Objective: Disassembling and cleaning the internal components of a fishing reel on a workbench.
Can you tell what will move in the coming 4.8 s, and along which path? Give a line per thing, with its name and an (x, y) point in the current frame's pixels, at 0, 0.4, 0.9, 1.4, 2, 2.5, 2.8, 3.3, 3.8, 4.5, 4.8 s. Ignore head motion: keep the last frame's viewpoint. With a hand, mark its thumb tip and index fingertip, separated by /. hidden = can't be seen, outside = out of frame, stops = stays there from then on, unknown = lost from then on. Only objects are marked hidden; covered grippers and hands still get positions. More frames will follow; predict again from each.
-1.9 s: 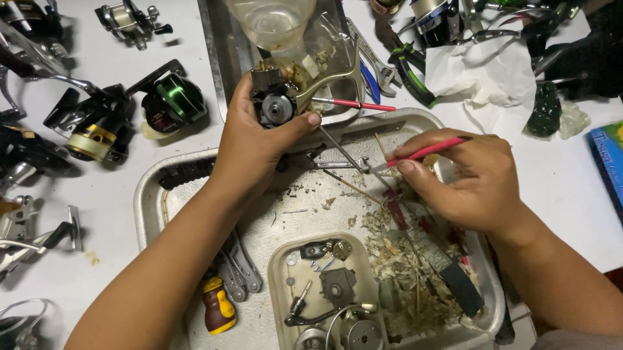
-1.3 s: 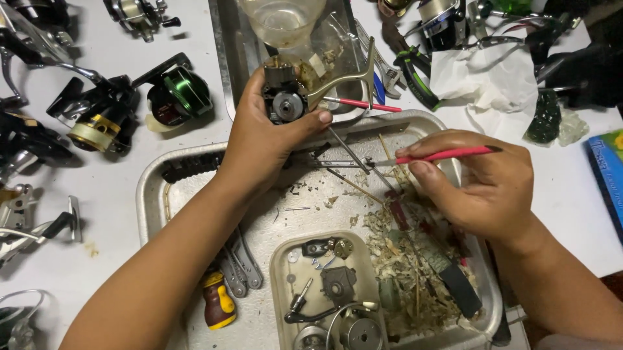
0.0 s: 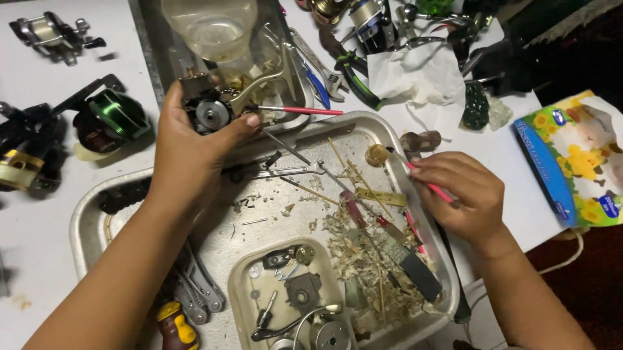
open fishing reel body with gold foot: (211, 110) (214, 113) (229, 119) (231, 124) (274, 148) (289, 163) stops
red-handled paintbrush: (425, 180) (399, 200) hidden hidden (393, 204) stops
thin steel reel shaft: (285, 147) (285, 147) (285, 147) (276, 151) (342, 85) (320, 97) (318, 100) (317, 101) (321, 98) (315, 97) (314, 101)
left hand: (256, 117)/(175, 84) (258, 120)/(178, 89) (275, 133)/(208, 81) (272, 131)/(229, 82) (267, 133)/(284, 118) (281, 144)/(303, 135) (282, 145)/(302, 136) (286, 148)/(303, 137) (285, 147)/(303, 136) (280, 142)/(300, 142) (278, 140)/(300, 142)
right hand: (417, 181)/(414, 177) (392, 202)/(394, 192) (354, 169)/(353, 160) (280, 156)/(277, 123) (372, 28)/(380, 20) (345, 49)/(349, 43) (344, 51)/(346, 42) (341, 55)/(341, 45) (343, 61)/(341, 50) (333, 61)/(331, 42) (333, 59)/(328, 43)

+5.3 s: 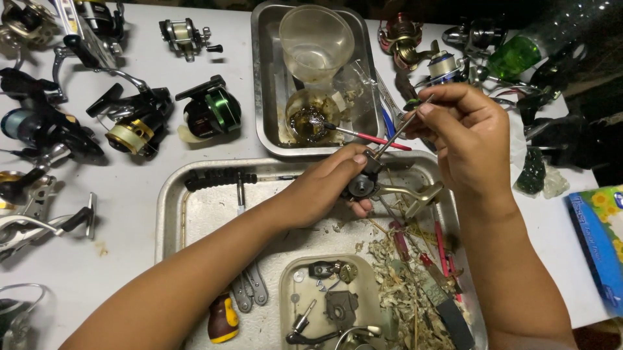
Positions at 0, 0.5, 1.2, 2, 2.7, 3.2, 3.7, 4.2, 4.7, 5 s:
open fishing reel body with gold foot: (362, 181) (362, 181) (361, 181) (360, 180) (359, 179) (358, 179) (359, 179) (359, 180) (367, 159) (370, 139)
thin steel reel shaft: (399, 131) (395, 135) (391, 137) (387, 139) (383, 141) (382, 142) (381, 143) (381, 144) (396, 125) (411, 111)
left hand: (363, 158)/(374, 164) (363, 157)/(374, 156) (364, 154)/(375, 166) (362, 151)/(374, 164) (358, 148)/(377, 157) (360, 151)/(378, 158) (361, 149)/(379, 157) (361, 152)/(376, 156) (348, 158)/(372, 132) (344, 157)/(369, 111)
right hand: (422, 107)/(422, 96) (422, 106)/(414, 102) (409, 116)/(401, 112) (400, 120)/(393, 118) (394, 126)/(389, 125) (393, 128)/(387, 127) (392, 129)/(387, 128) (393, 130)/(386, 127) (407, 117)/(402, 115) (423, 103)/(420, 105)

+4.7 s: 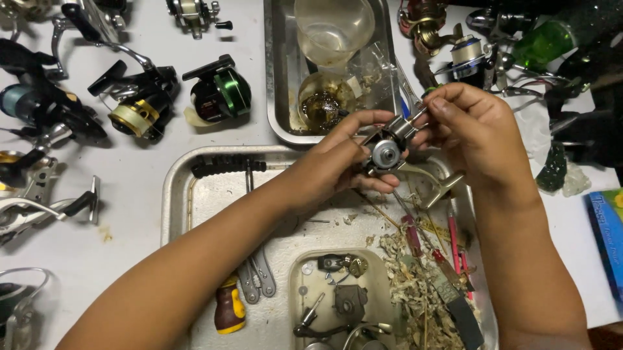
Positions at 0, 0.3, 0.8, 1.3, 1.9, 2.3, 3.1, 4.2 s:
open fishing reel body with gold foot: (387, 151) (392, 129) (387, 131) (385, 139) (387, 141) (386, 142) (389, 139) (391, 139)
thin steel reel shaft: (419, 115) (438, 101) (441, 103) (434, 110) (436, 111) (436, 112) (437, 108) (440, 110)
left hand: (367, 150)/(393, 122) (363, 148)/(392, 99) (365, 142)/(388, 99) (356, 147)/(388, 108) stops
right hand: (431, 107)/(426, 105) (453, 92)/(448, 94) (461, 97)/(454, 96) (455, 101)/(450, 102) (457, 101)/(452, 102) (454, 101)/(451, 107) (455, 96)/(456, 106) (458, 99)/(455, 110)

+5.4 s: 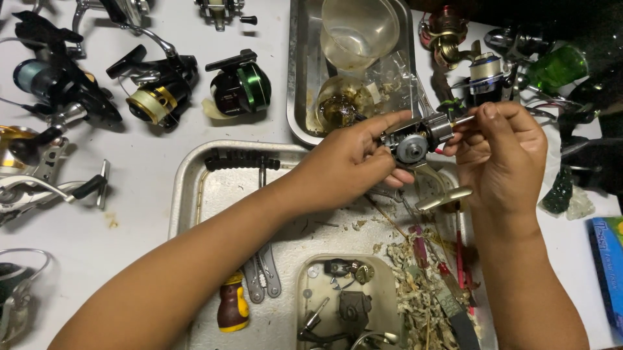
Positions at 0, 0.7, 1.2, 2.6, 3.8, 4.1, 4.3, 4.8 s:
thin steel reel shaft: (463, 120) (464, 120) (464, 124) (459, 127) (459, 129) (460, 130) (456, 130) (449, 128)
left hand: (392, 163)/(409, 118) (392, 163)/(409, 118) (393, 167)/(412, 120) (387, 155)/(412, 122) (385, 161)/(412, 122) (386, 161)/(413, 122) (386, 161)/(413, 123) (378, 161)/(411, 124)
right hand: (486, 107)/(484, 118) (485, 109)/(476, 110) (485, 111)/(483, 120) (471, 129)/(462, 121) (475, 122)/(464, 129) (477, 118)/(464, 132) (472, 118)/(462, 135) (468, 116)/(457, 129)

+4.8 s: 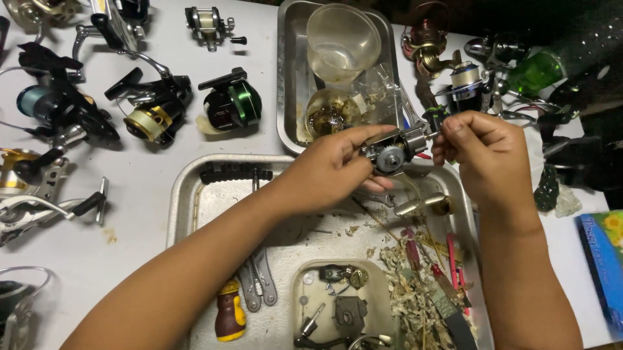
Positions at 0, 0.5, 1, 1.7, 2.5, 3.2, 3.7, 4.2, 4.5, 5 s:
open fishing reel body with gold foot: (391, 156) (383, 164) (381, 166) (369, 131) (387, 206) (395, 203) (397, 200) (393, 186) (368, 157) (372, 210)
thin steel reel shaft: (433, 135) (423, 143) (419, 146) (404, 92) (375, 152) (370, 157) (365, 157) (371, 142) (376, 109) (424, 178)
left hand: (365, 168)/(395, 133) (370, 173)/(392, 138) (371, 171)/(390, 142) (351, 153)/(368, 119) (381, 170)/(371, 176) (379, 171)/(380, 172) (373, 171)/(377, 167) (378, 153)/(388, 142) (357, 133)/(385, 128) (388, 180)/(401, 185)
right hand: (449, 123)/(440, 136) (442, 128)/(432, 145) (438, 131)/(429, 144) (408, 155)/(395, 140) (414, 158)/(407, 157) (430, 138)/(414, 137) (427, 133)/(411, 126) (435, 128)/(421, 117) (427, 136)/(422, 129) (438, 189)/(436, 168)

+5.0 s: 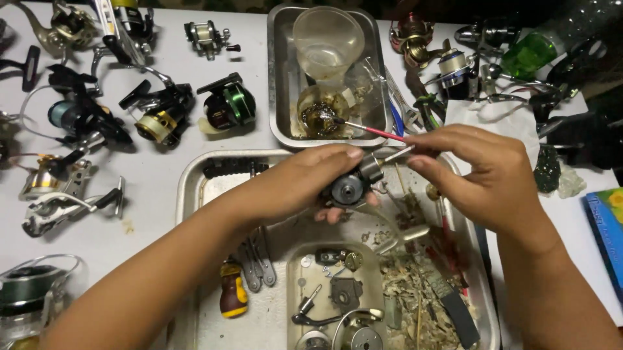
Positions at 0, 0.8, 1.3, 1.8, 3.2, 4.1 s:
open fishing reel body with gold foot: (350, 187) (311, 204) (315, 190) (317, 194) (284, 163) (269, 148)
thin steel reel shaft: (397, 155) (364, 195) (370, 191) (369, 196) (300, 119) (217, 149)
left hand: (359, 156)/(380, 165) (308, 227)/(329, 182) (312, 205)/(331, 172) (314, 209)/(332, 176) (296, 187)/(276, 142) (252, 151)/(265, 129)
right hand: (410, 164)/(408, 145) (372, 197)/(369, 195) (379, 192)/(378, 200) (375, 198)/(375, 200) (357, 177)/(341, 166) unknown

